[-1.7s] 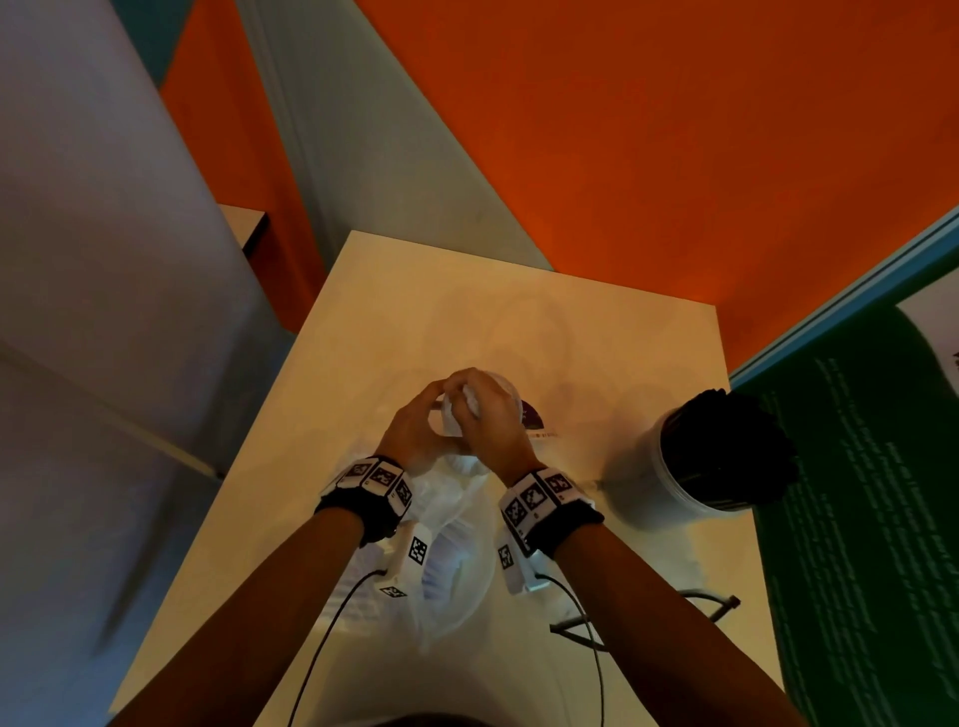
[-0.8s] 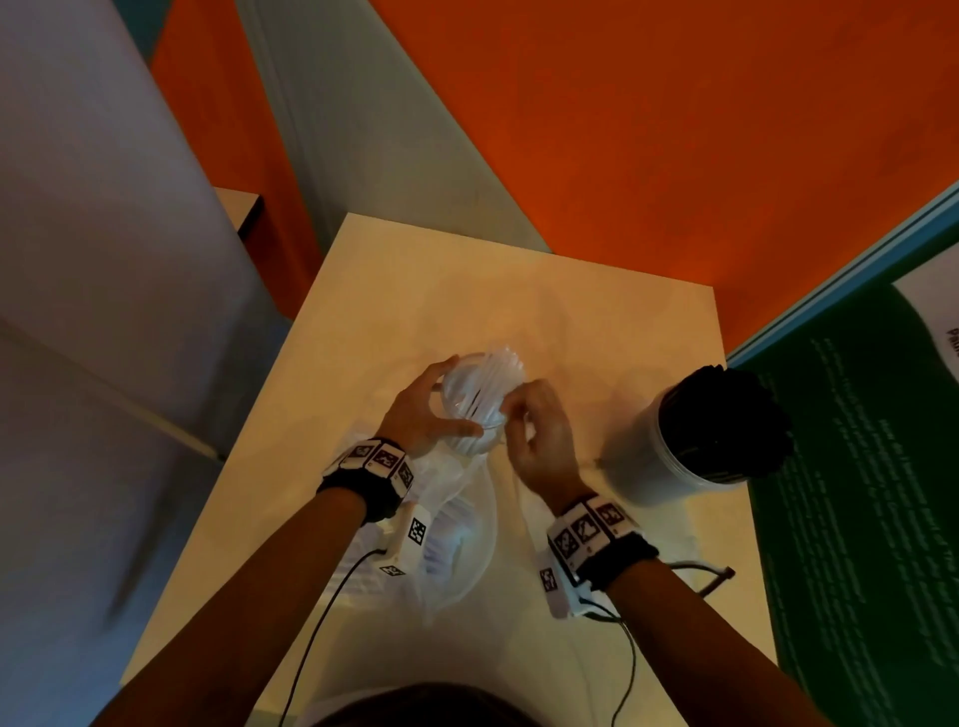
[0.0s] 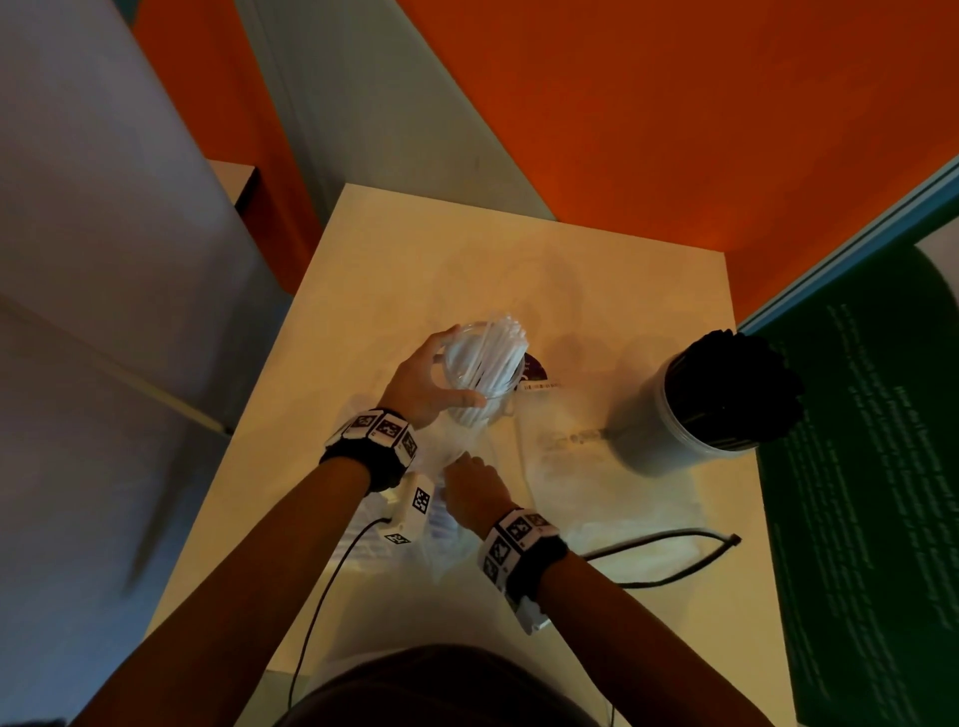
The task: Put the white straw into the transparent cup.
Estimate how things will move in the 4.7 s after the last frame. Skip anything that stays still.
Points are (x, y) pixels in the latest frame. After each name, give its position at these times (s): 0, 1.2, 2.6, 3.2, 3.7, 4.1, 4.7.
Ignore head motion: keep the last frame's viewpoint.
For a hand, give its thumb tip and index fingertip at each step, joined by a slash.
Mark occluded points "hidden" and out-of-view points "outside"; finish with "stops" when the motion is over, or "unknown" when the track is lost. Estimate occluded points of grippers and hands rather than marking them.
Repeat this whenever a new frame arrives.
clear plastic bag of white straws: (420, 510) (420, 510) (420, 510) (396, 503) (398, 504) (409, 527) (413, 513)
left hand: (485, 397)/(458, 328) (521, 478)/(499, 370) (477, 354)/(417, 285) (458, 468)/(433, 390) (461, 469)/(445, 399) (488, 493)/(488, 437) (526, 455)/(534, 445)
right hand: (452, 485)/(452, 470) (557, 475)/(563, 482) (571, 369)/(563, 375) (442, 482)/(444, 467) (457, 484)/(459, 474) (489, 500)/(492, 511) (509, 405)/(522, 411)

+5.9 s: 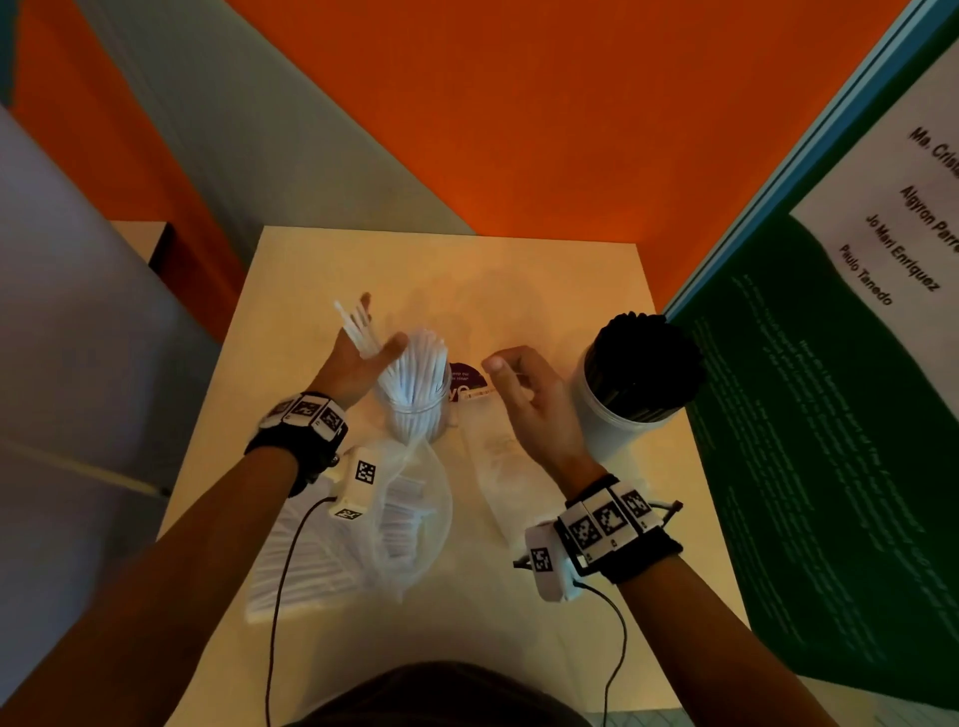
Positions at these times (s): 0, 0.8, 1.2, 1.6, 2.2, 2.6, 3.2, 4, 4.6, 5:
clear plastic bag of white straws: (360, 532) (321, 541) (322, 546) (320, 561) (342, 544) (342, 544) (342, 544) (342, 544) (289, 554) (288, 554)
small bunch of white straws: hidden hidden hidden hidden (450, 474) (454, 456) (344, 302) hidden hidden hidden
left hand: (404, 337)/(370, 295) (387, 497)/(375, 430) (395, 497)/(389, 438) (395, 495)/(410, 451) (459, 469)/(459, 449) (465, 454)/(466, 443) (375, 281)/(401, 276) (387, 418)/(327, 346) (399, 499)/(393, 467) (398, 499)/(395, 465)
right hand: (494, 361)/(487, 369) (383, 517)/(391, 491) (387, 521)/(397, 491) (406, 507)/(412, 505) (432, 462)/(465, 480) (420, 393)/(424, 411) (516, 317)/(481, 335) (450, 414)/(448, 430) (393, 526)/(408, 488) (394, 537)/(399, 490)

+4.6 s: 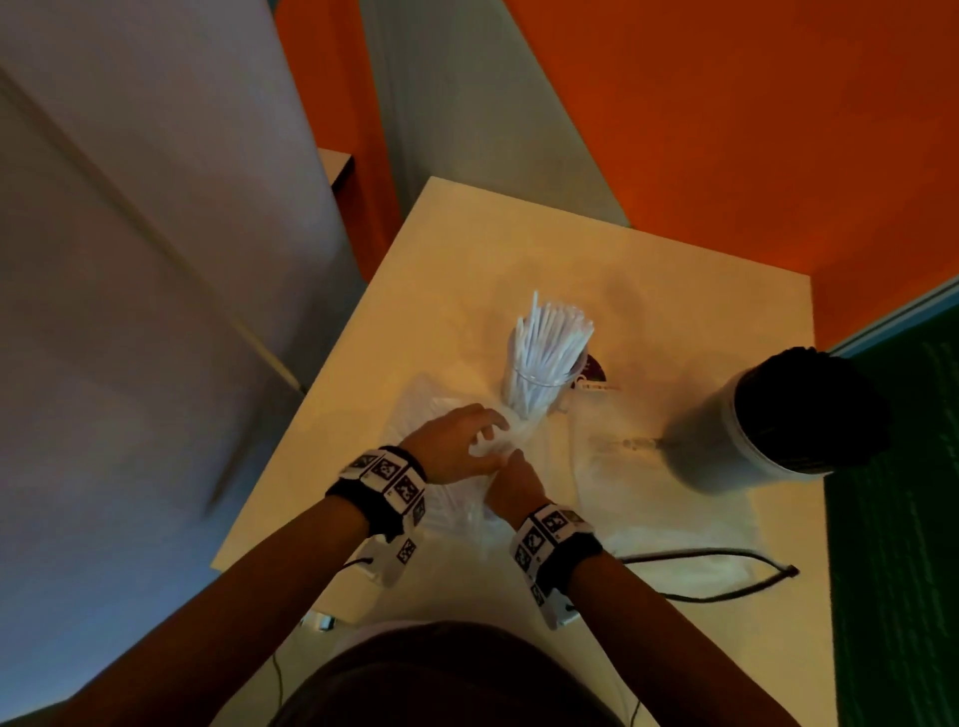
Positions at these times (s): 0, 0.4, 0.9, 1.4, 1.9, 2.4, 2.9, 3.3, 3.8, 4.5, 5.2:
clear plastic bag of white straws: (447, 472) (446, 471) (466, 488) (488, 505) (466, 466) (482, 475) (513, 470) (513, 470) (513, 470) (477, 458) (448, 444)
small bunch of white straws: hidden hidden hidden (538, 476) (528, 486) (590, 465) (603, 421) (567, 275) (539, 282) hidden hidden
left hand: (507, 460)/(506, 430) (506, 461)/(509, 428) (523, 449)/(534, 422) (509, 471)/(531, 437) (527, 546)/(540, 434) (592, 489)/(600, 428) (601, 431)/(610, 417) (603, 274)/(619, 297) (583, 303)/(544, 255) (503, 418)/(484, 382) (500, 458)/(506, 442)
right hand: (485, 484)/(506, 455) (483, 494)/(496, 453) (501, 469)/(505, 464) (521, 458)/(518, 471) (506, 464)/(503, 465) (604, 475)/(608, 485) (618, 345)/(593, 375) (731, 291)/(665, 312) (702, 321)/(655, 340) (507, 474)/(505, 465) (494, 472)/(495, 454)

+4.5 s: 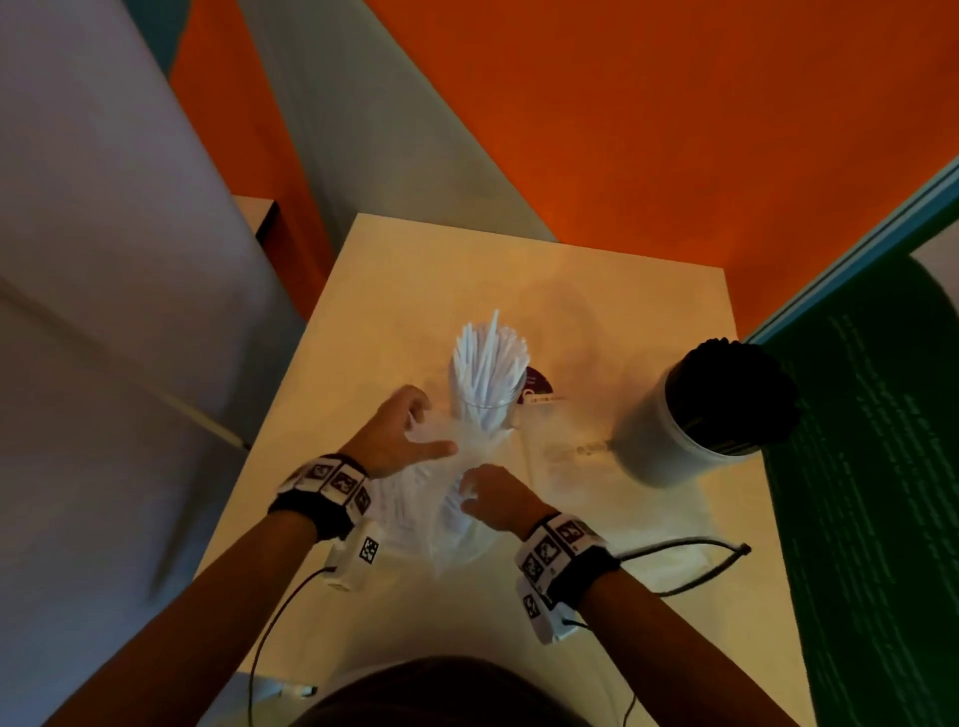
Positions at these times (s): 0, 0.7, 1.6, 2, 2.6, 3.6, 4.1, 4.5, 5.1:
clear plastic bag of white straws: (417, 498) (393, 485) (428, 479) stops
large bundle of white straws: (487, 375) (487, 375) (487, 375) (487, 375) (487, 375) (459, 367) (473, 358) (464, 366) (468, 371)
small bunch of white straws: hidden hidden (526, 470) (518, 413) (469, 286) hidden hidden hidden hidden
left hand: (453, 446)/(430, 413) (456, 487)/(461, 469) (542, 479)/(546, 449) (541, 441)/(551, 434) (498, 270)/(518, 271) (484, 395)/(475, 343) (492, 402)/(469, 337) (492, 401)/(473, 337) (488, 405)/(461, 339)
right hand: (466, 501)/(464, 492) (455, 501)/(455, 481) (514, 477)/(527, 485) (518, 380)/(513, 409) (644, 314)/(593, 318) (421, 379)/(431, 331) (453, 349)/(463, 309) (438, 358)/(441, 324) (472, 335)/(470, 331)

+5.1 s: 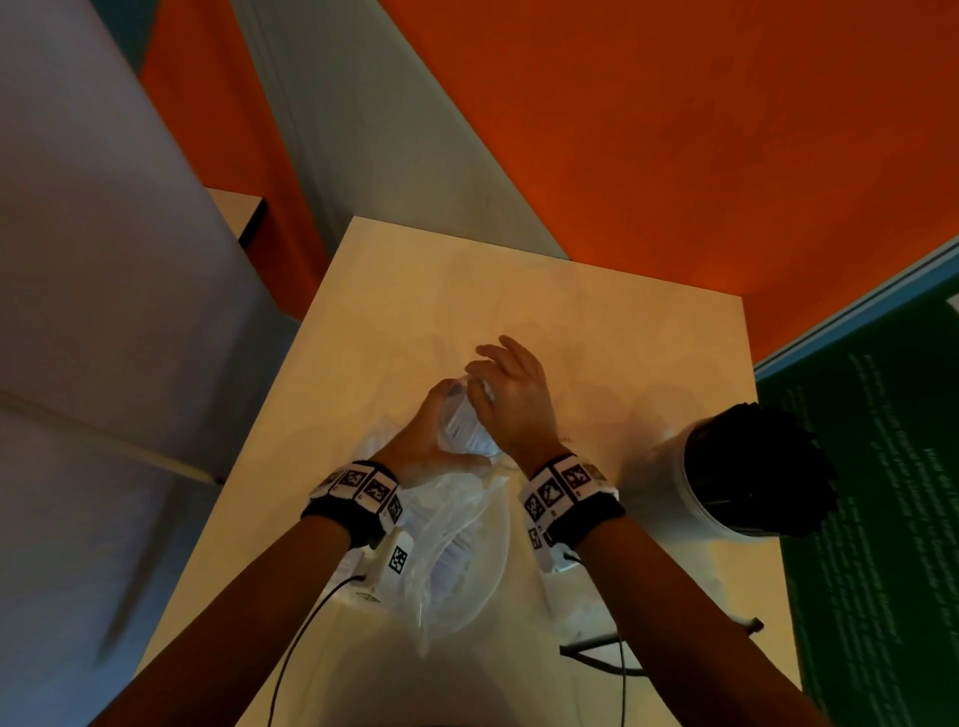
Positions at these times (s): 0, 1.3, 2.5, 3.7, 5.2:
clear plastic bag of white straws: (432, 558) (394, 579) (414, 601) (414, 601) (393, 585)
small bunch of white straws: hidden hidden (530, 555) (445, 349) hidden
left hand: (488, 460)/(461, 379) (463, 530)/(459, 520) (543, 553)/(542, 533) (482, 337)/(503, 327) (456, 536)/(456, 537)
right hand: (474, 381)/(472, 374) (439, 555)/(443, 531) (506, 540)/(543, 561) (625, 422)/(582, 426) (442, 571)/(447, 556)

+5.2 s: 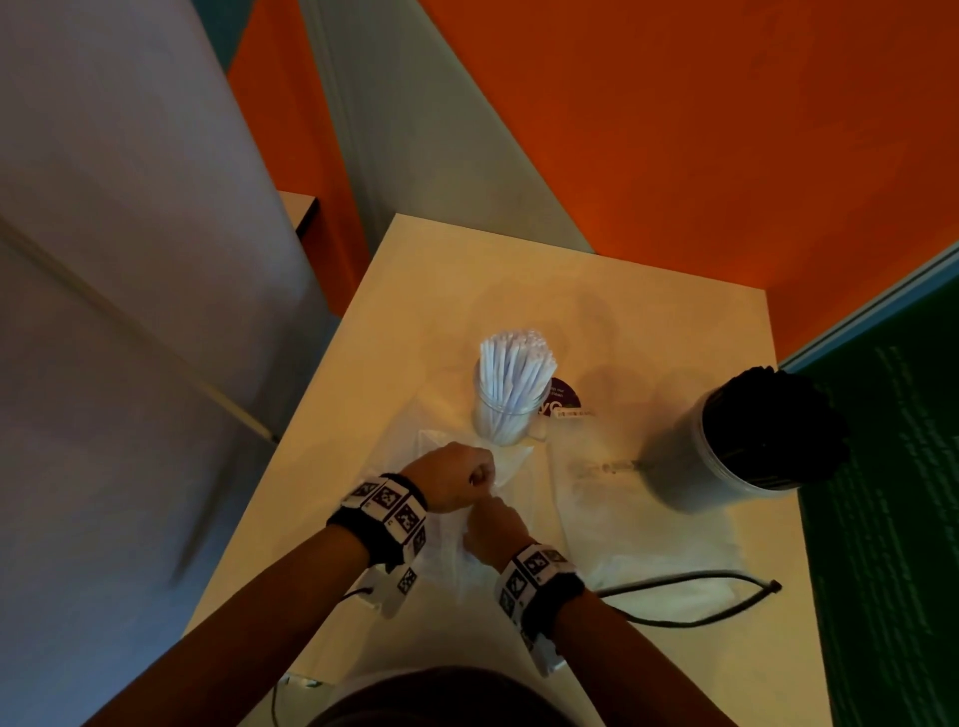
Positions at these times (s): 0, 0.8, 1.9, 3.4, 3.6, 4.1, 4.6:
large bundle of white straws: (512, 382) (512, 382) (512, 382) (511, 370) (512, 363) (510, 364) (512, 378)
small bunch of white straws: hidden hidden (585, 484) (491, 359) hidden hidden hidden
left hand: (488, 485)/(487, 486) (493, 492)/(495, 481) (599, 488)/(605, 471) (498, 425)/(491, 318) (512, 419)/(515, 312) (514, 402)/(517, 319) (486, 411)/(458, 374)
right hand: (473, 526)/(477, 515) (480, 525)/(484, 522) (570, 417)/(581, 441) (494, 405)/(534, 346) (482, 380)/(508, 336) (482, 371)/(507, 336) (555, 423)/(556, 420)

